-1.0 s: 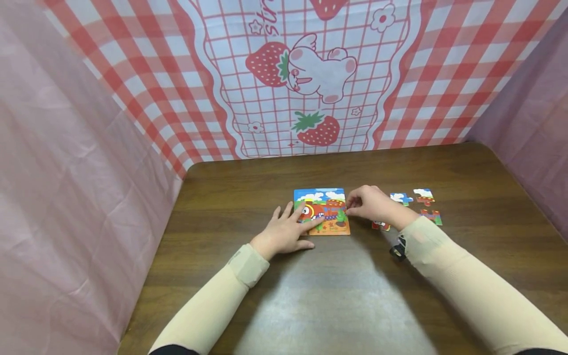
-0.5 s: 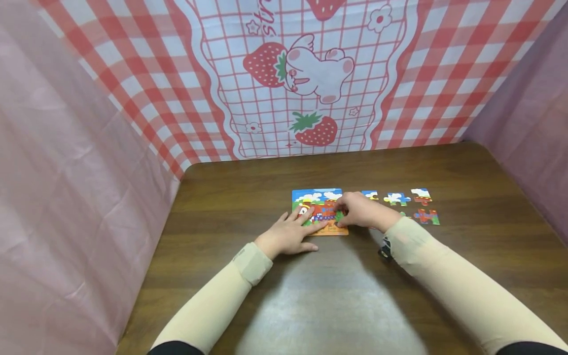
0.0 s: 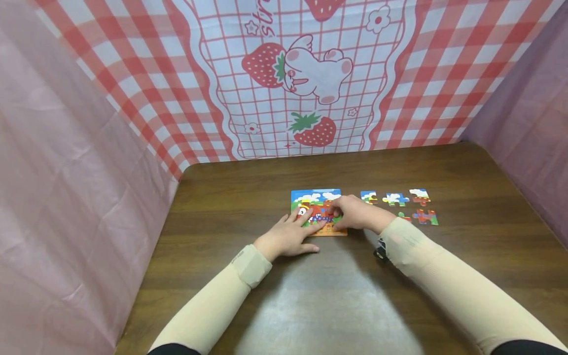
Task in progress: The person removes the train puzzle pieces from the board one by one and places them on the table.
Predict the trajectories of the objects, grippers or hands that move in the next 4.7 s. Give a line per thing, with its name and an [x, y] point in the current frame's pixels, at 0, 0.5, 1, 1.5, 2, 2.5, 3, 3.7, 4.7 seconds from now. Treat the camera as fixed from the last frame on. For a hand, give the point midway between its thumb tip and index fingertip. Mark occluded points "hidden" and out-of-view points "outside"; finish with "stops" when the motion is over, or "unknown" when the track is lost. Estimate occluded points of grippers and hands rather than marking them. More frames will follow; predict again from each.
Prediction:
orange corner puzzle piece with cactus and rock: [338, 227] [338, 227] [338, 227] [339, 227] [339, 227] [339, 227] [338, 226] [342, 230] [400, 235]
right hand: [336, 222] [336, 225] [338, 224] [341, 225] [348, 228] [346, 228] [345, 225] [347, 220] [404, 224]

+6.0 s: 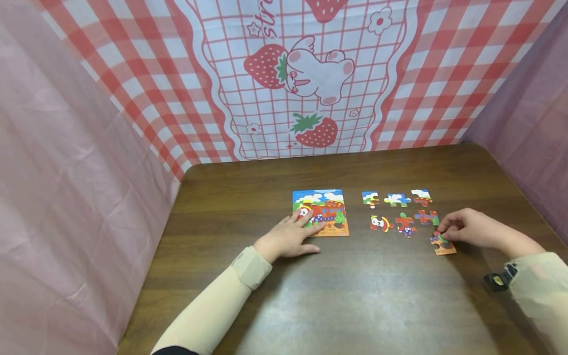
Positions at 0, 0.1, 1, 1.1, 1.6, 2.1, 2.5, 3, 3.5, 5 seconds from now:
orange edge puzzle piece with train wheels: [322, 230] [322, 230] [322, 230] [322, 230] [322, 230] [322, 230] [322, 230] [321, 227] [320, 226] [359, 219]
right hand: [443, 234] [443, 234] [435, 221] [427, 218] [376, 212] [334, 219] [332, 226] [333, 225] [330, 222] [370, 213]

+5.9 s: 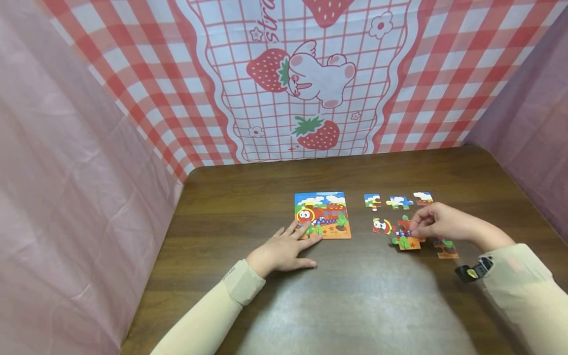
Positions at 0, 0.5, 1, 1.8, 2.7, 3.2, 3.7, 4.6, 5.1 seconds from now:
orange edge puzzle piece with train wheels: [406, 241] [414, 249] stops
right hand: [416, 233] [424, 241] [424, 243] [422, 244] [362, 219] [323, 219] [312, 224] [313, 221] [310, 217]

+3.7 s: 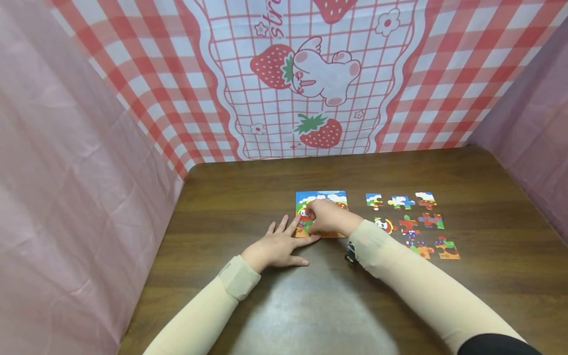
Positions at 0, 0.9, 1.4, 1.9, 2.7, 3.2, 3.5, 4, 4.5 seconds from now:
orange corner puzzle piece with green cactus: [305, 229] [305, 227] [306, 227] [309, 223] [352, 226] [374, 238] [382, 246] [387, 251] hidden
right hand: [313, 223] [314, 220] [312, 216] [318, 213] [359, 215] [377, 227] [384, 234] [390, 238] unknown

